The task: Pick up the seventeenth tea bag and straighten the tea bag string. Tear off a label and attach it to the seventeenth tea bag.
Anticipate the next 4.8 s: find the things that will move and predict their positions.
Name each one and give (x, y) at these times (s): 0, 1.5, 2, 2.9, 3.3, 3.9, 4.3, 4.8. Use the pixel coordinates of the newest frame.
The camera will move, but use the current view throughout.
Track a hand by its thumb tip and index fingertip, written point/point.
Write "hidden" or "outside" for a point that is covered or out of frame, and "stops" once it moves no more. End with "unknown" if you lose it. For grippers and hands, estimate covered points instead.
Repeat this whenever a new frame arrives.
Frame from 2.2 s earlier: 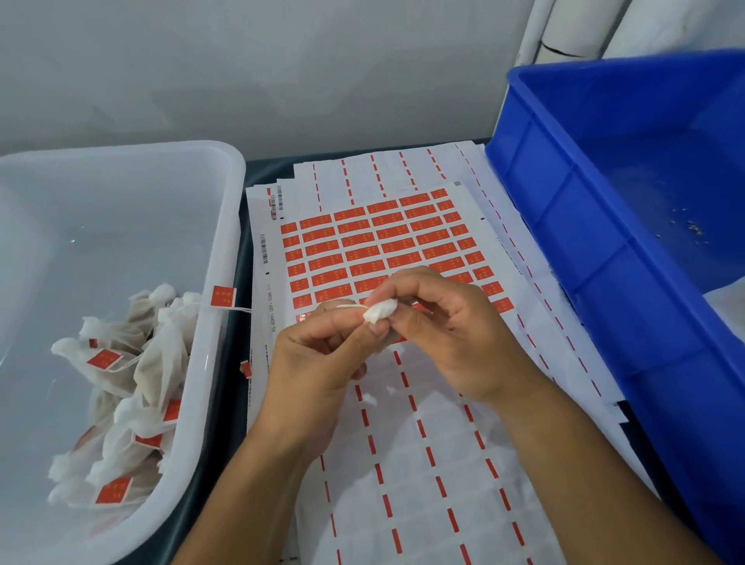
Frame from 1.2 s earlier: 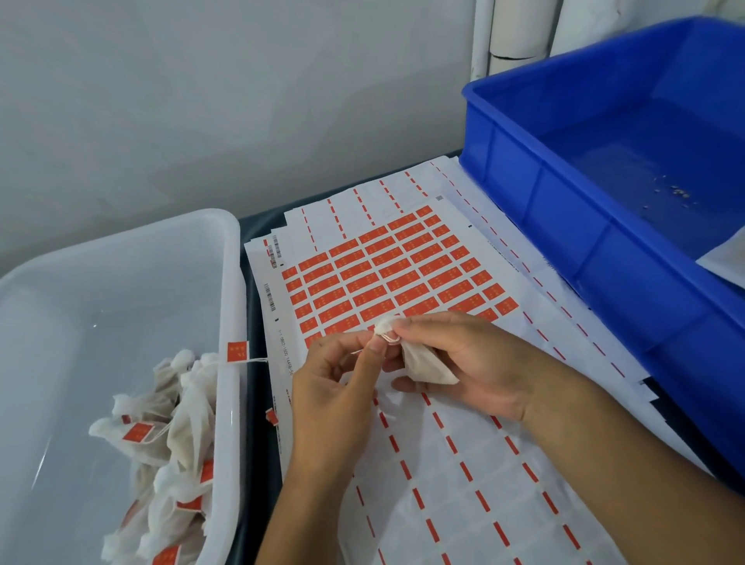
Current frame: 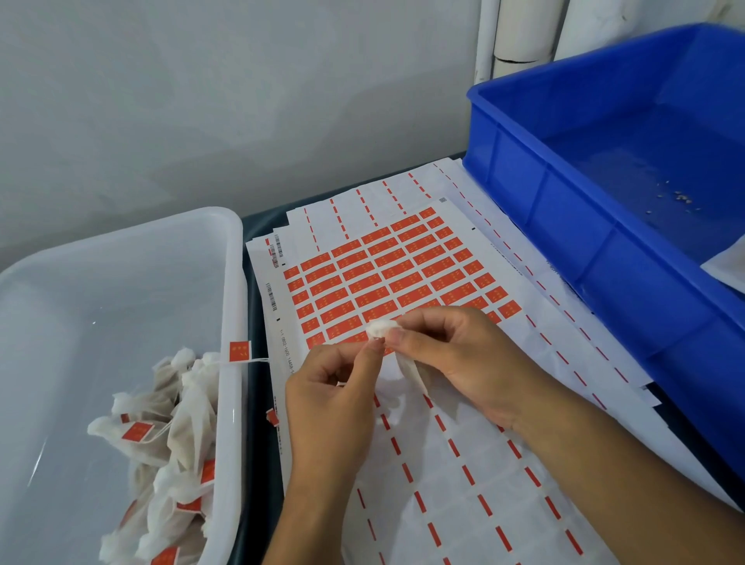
white drawstring tea bag: (404, 359) (418, 342) (467, 291) (501, 289) stops
sheet of red labels: (417, 373) (417, 373) (417, 373) (431, 369) (443, 358) (436, 360) (435, 360) (431, 353)
small red label: hidden hidden (345, 386) (345, 386) (362, 362) (350, 370) (357, 372) (384, 357)
left hand: (372, 334)/(380, 339) (316, 327)/(322, 339) (349, 367)/(307, 337) (314, 352)/(291, 339) (333, 359)/(319, 343) (343, 365)/(325, 341) (344, 367)/(327, 343) (335, 357)/(317, 337)
right hand: (390, 332)/(377, 325) (389, 348)/(392, 327) (454, 274)/(464, 257) (342, 374)/(343, 341) (343, 376)/(347, 337) (348, 369)/(351, 339) (355, 361)/(359, 350) (371, 336)/(375, 339)

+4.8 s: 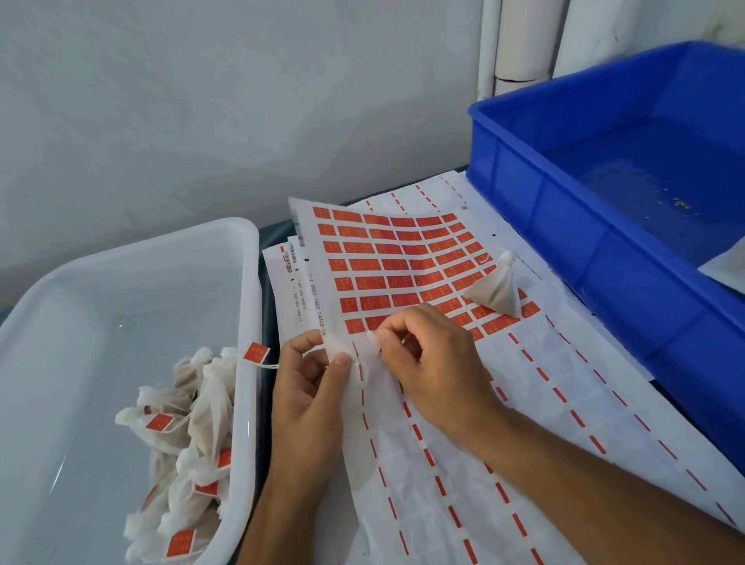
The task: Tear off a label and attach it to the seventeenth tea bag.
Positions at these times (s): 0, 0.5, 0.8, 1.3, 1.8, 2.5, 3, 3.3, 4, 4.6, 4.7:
white drawstring tea bag: (496, 288) (496, 288) hidden hidden hidden (403, 387) (405, 389) (405, 394) (379, 356) (374, 353) (371, 354)
small red label: (385, 334) (435, 269) (468, 256) (508, 245) (460, 268) (388, 322) (387, 329) (384, 330) (393, 319) stops
left hand: (343, 351)/(327, 332) (360, 361)/(325, 325) (432, 349)/(420, 322) unknown
right hand: (378, 331)/(381, 335) (445, 262)/(431, 273) (443, 278)/(449, 264) (454, 289)/(472, 258) (445, 289)/(446, 260) (405, 317)/(409, 295) (399, 325)/(411, 305) (400, 323)/(401, 294) (405, 313)/(408, 304) (405, 311)/(410, 293) (405, 313)/(400, 297)

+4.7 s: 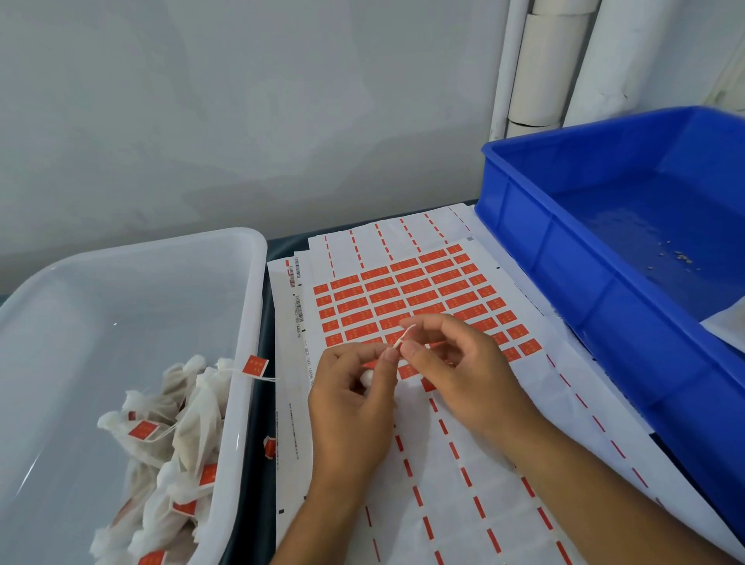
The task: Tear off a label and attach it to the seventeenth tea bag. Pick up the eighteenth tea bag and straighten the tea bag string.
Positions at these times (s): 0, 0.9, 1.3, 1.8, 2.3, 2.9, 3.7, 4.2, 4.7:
white drawstring tea bag: (368, 379) (417, 353) (277, 339) (219, 341) stops
small red label: (398, 347) (424, 324) (262, 299) (193, 341) hidden hidden hidden hidden hidden
red tea bag tag on a string: (255, 366) (255, 366) (255, 366) (255, 366) (232, 379) hidden hidden hidden hidden
left hand: (391, 350)/(395, 346) (350, 339)/(358, 337) (339, 345)/(354, 342) (360, 375)/(362, 354) (368, 372)/(372, 377) (416, 381)/(384, 338) (391, 380)/(360, 338) (391, 384)/(362, 342) (388, 389)/(364, 351)
right hand: (409, 341)/(404, 324) (423, 320)/(422, 318) (254, 281)/(252, 292) (211, 278)/(213, 269) (207, 348)/(214, 330) (504, 160)/(496, 147) outside outside outside

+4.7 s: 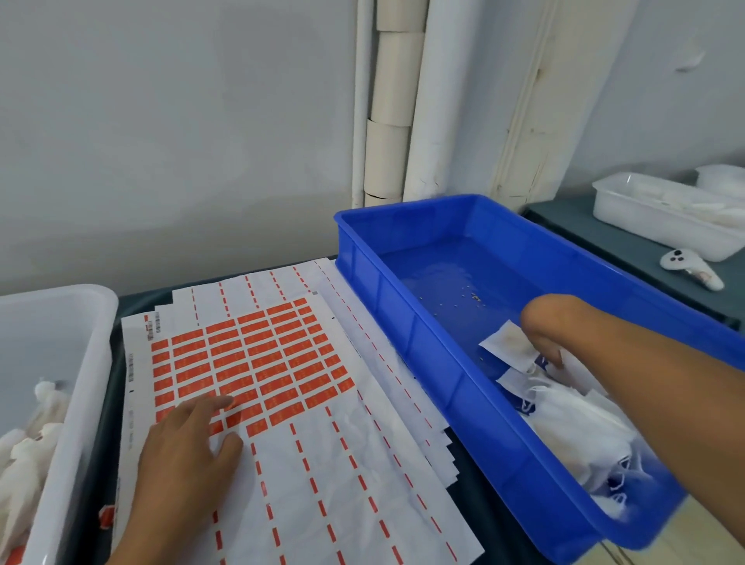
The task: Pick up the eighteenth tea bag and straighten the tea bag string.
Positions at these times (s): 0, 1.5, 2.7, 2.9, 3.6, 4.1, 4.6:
white drawstring tea bag: (579, 370) (521, 327) (224, 390) (239, 390) (259, 425) (259, 421) (242, 404)
left hand: (245, 432)/(223, 399) (242, 431)/(222, 402) (209, 390)/(217, 386) (227, 391)/(236, 390) (241, 407)/(258, 406) (291, 419)/(277, 417) (222, 388)/(274, 402)
right hand: (562, 369)/(555, 350) (532, 300)/(533, 306) (239, 351)/(247, 328) (225, 385)/(227, 351) (245, 373)/(237, 370) (290, 332)/(281, 341) (245, 373)/(235, 381)

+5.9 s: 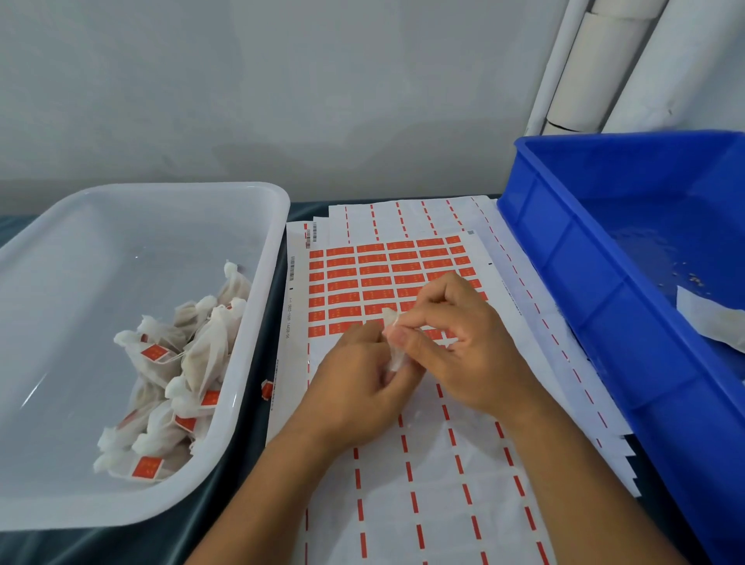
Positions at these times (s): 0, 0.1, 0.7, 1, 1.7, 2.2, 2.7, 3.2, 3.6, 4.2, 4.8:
white drawstring tea bag: (395, 340) (395, 346) (400, 369) (410, 373) (419, 384) (423, 366) (420, 379) (401, 373) (392, 370) (404, 337) (408, 336)
left hand: (420, 349)/(408, 377) (419, 348)/(427, 360) (379, 329)/(394, 356) (398, 321)/(437, 329) (406, 342)/(427, 372) (435, 356)/(425, 392) (400, 333)/(430, 357) (370, 316)/(397, 341) (363, 314)/(387, 327) (392, 316)/(408, 324) (402, 321)/(406, 313)
right hand: (393, 329)/(390, 325) (389, 337)/(383, 334) (389, 331)/(383, 320) (394, 326)/(391, 315) (397, 328)/(391, 340) (406, 311)/(404, 315) (395, 326)/(398, 323) (389, 342)/(387, 333) (384, 343)/(369, 323) (394, 321)/(392, 308) (406, 305)/(398, 307)

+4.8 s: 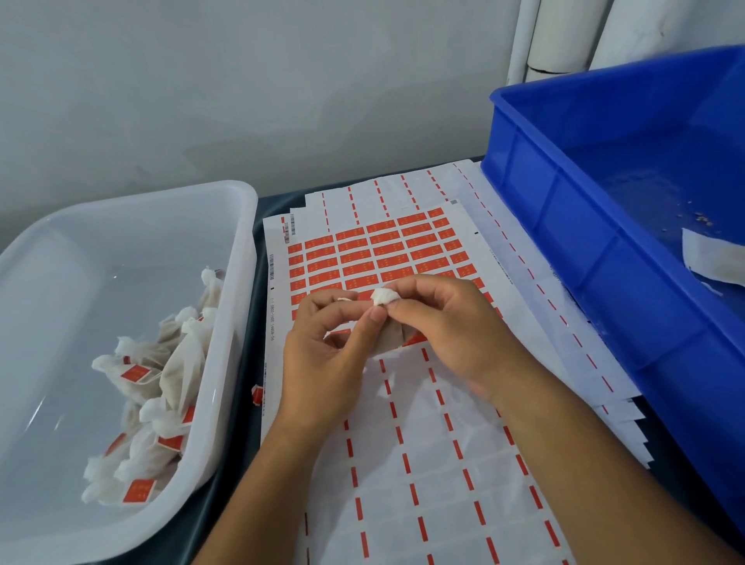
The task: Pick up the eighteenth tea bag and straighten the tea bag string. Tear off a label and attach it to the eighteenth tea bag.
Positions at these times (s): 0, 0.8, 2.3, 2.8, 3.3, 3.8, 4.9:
white drawstring tea bag: (388, 325) (396, 335) (388, 333) (408, 324) (416, 319) (410, 329) (341, 365)
left hand: (378, 311)/(384, 301) (383, 315)/(380, 314) (367, 326)/(388, 354) (349, 339)/(356, 340) (360, 344)/(366, 353) (349, 335)/(360, 344) (313, 299)/(332, 307)
right hand: (382, 293)/(373, 296) (391, 305)/(370, 296) (373, 313)/(369, 302) (370, 342)/(366, 292) (386, 322)/(383, 296) (374, 338)/(375, 304) (496, 270)/(486, 274)

